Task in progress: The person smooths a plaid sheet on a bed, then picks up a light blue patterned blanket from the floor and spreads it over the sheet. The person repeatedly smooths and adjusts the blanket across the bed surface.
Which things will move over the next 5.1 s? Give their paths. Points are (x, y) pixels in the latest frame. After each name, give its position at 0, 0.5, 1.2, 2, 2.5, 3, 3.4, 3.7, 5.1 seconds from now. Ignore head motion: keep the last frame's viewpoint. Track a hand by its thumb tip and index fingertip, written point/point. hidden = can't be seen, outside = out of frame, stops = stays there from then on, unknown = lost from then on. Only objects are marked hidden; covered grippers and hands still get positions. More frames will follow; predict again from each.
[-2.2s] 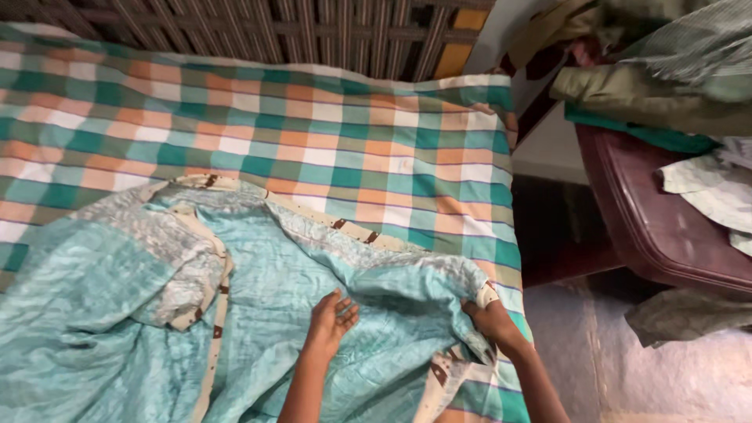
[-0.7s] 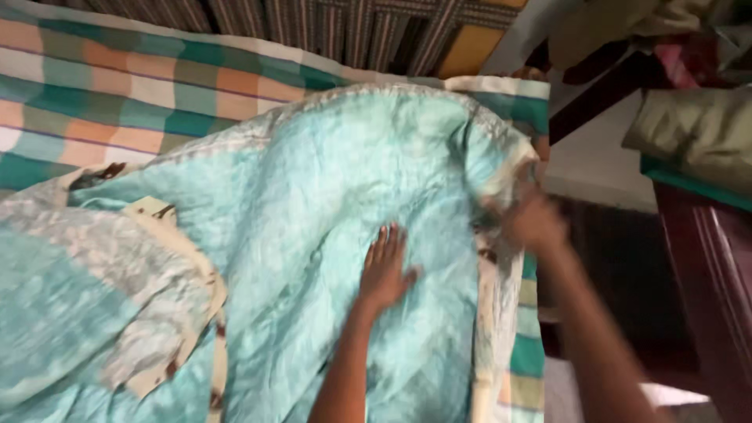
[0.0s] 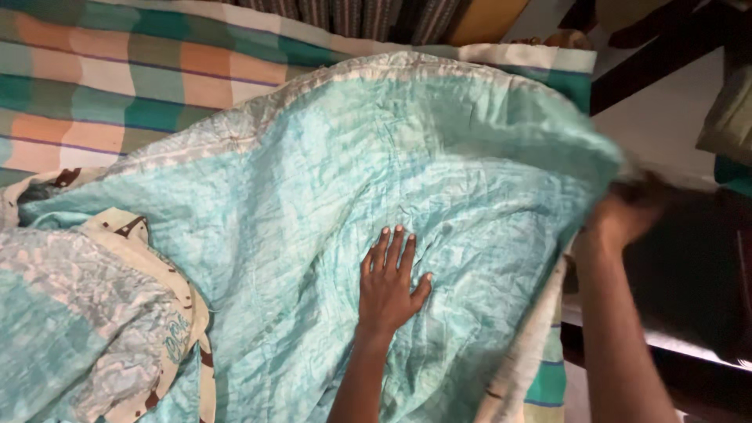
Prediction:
light blue patterned blanket: (270, 276) (277, 279) (267, 314) (258, 309) (259, 312) (258, 334) (238, 384) outside outside
left hand: (428, 273)/(411, 237) (413, 260)/(403, 260) (400, 300)/(378, 309) (350, 256)/(343, 279) (354, 253)/(348, 276) (363, 251)/(353, 273) (397, 356)/(365, 316) outside (522, 411)/(503, 396)
right hand: (606, 186)/(629, 177) (553, 235)/(579, 209) (547, 308)/(552, 311) (512, 201)/(537, 191) (492, 204)/(514, 183) (469, 376)/(500, 338) (463, 395)/(490, 372) (455, 414)/(465, 397) outside/(533, 398)

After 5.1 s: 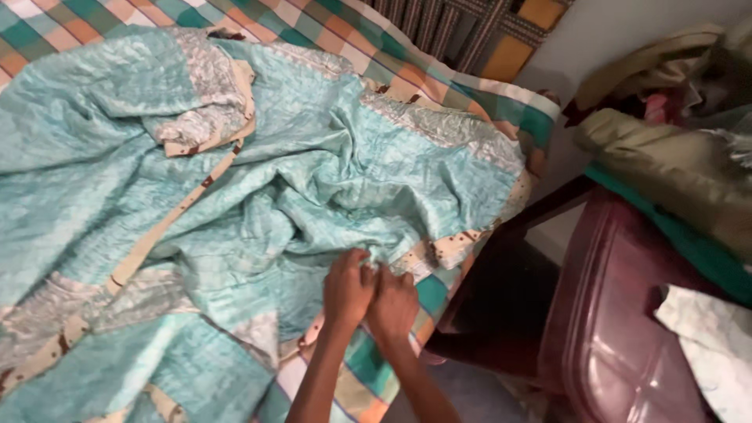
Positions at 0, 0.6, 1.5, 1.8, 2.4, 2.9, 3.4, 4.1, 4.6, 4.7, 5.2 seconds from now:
light blue patterned blanket: (223, 217) (245, 219) (299, 142) (313, 128) (321, 125) (351, 98) (371, 86) (357, 85) (315, 82) (311, 82) (303, 98)
left hand: (368, 266)/(361, 258) (398, 235)/(385, 248) (424, 108)/(424, 112) (444, 85)/(421, 84) (368, 80)/(365, 88) outside/(374, 6) (464, 77)/(459, 75) (519, 115)/(526, 108) (372, 44)/(374, 36) (362, 41)/(362, 32) (331, 31)/(330, 47)
right hand: (372, 278)/(378, 267) (410, 255)/(415, 248) (498, 102)/(491, 98) (473, 130)/(465, 118) (499, 91)/(499, 86) (533, 87)/(531, 79) (554, 69)/(544, 51) (542, 61)/(538, 37) (416, 64)/(415, 41) (403, 64)/(401, 37) (401, 65)/(400, 44)

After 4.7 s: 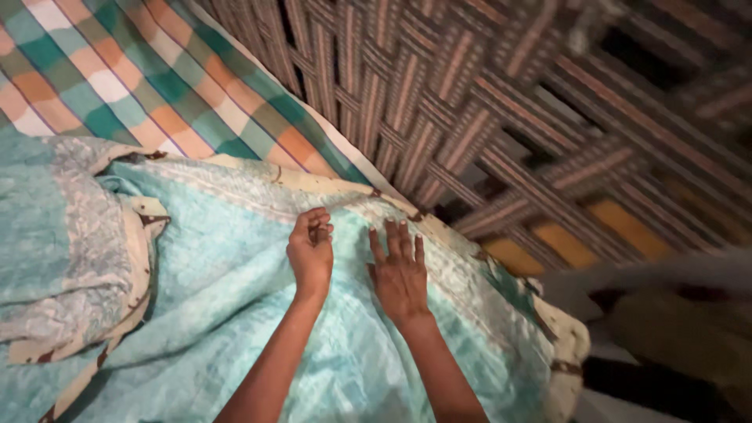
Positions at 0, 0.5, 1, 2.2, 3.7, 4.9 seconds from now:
light blue patterned blanket: (217, 294) (218, 287) (235, 275) (214, 271) (177, 393) outside
left hand: (319, 224)/(322, 210) (297, 176)/(294, 192) (290, 141)/(289, 138) (340, 227)/(328, 199) outside/(368, 416) outside
right hand: (370, 265)/(375, 229) (371, 261)/(374, 232) (377, 262)/(385, 230) (361, 266)/(390, 226) outside/(482, 400) outside

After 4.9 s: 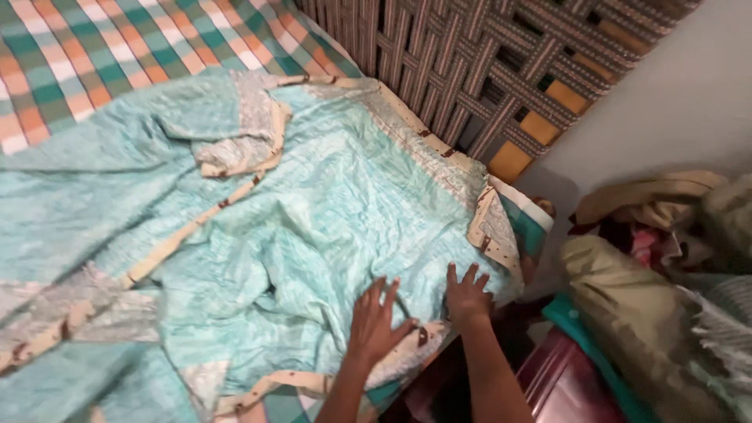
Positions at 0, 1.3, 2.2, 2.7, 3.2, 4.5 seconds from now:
light blue patterned blanket: (259, 235) (183, 273) (152, 297) (154, 320) (174, 303) (185, 286)
left hand: (412, 316)/(394, 279) (253, 393)/(246, 384) outside outside outside (187, 356)/(189, 347)
right hand: (459, 301)/(454, 264) (299, 398)/(318, 363) outside/(257, 419) outside (344, 404)/(348, 404) (279, 379)/(298, 364)

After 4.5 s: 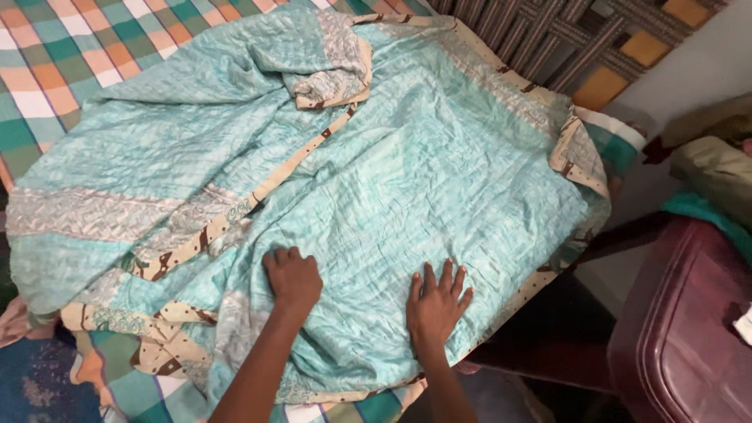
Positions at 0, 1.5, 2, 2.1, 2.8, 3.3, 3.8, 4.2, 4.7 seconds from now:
light blue patterned blanket: (305, 200) (365, 170) (407, 155) (417, 158) (405, 150) (395, 158) (366, 176) (330, 190) (335, 194)
left hand: (311, 270)/(307, 265) (492, 241)/(499, 218) (584, 209)/(573, 182) (584, 208)/(573, 182) (581, 210)/(564, 207) (586, 211)/(571, 180) (563, 214)/(547, 187) (424, 254)/(398, 233) (380, 297)/(363, 273)
right hand: (417, 276)/(428, 264) (514, 219)/(515, 210) (548, 185)/(538, 171) (569, 169)/(565, 158) (603, 148)/(602, 145) (584, 150)/(587, 143) (534, 160)/(533, 143) (494, 196)/(490, 176) (382, 275)/(374, 250)

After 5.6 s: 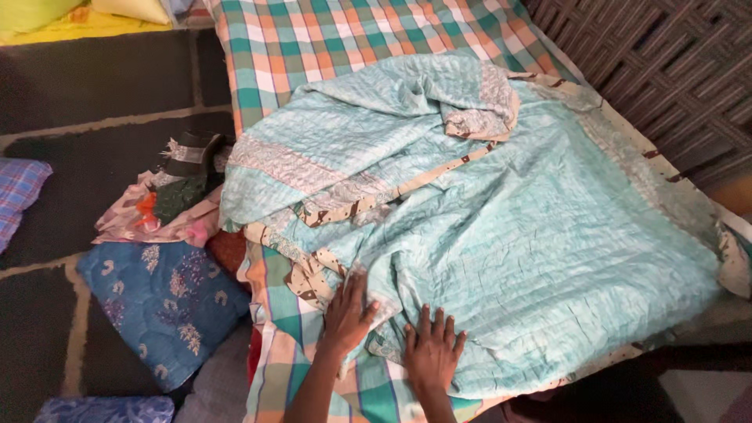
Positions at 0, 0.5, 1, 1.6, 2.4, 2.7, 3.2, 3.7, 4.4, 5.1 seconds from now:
light blue patterned blanket: (458, 217) (443, 216) (433, 216) (438, 218) (456, 226) (466, 235) (472, 273) (474, 288) (460, 271) (431, 255)
left hand: (377, 304)/(362, 273) (370, 301)/(346, 270) (338, 269)/(326, 248) (312, 305)/(319, 282) (309, 290)/(297, 282) (288, 290)/(282, 287) (218, 381)/(213, 353) outside/(217, 410) (378, 369)/(374, 333) (378, 371)/(351, 353)
right hand: (407, 326)/(425, 305) (377, 346)/(392, 327) (385, 345)/(394, 341) (382, 348)/(387, 339) (374, 359)/(386, 350) (373, 364)/(388, 341) (412, 404)/(402, 390) outside (392, 382)/(407, 351) (463, 349)/(488, 328)

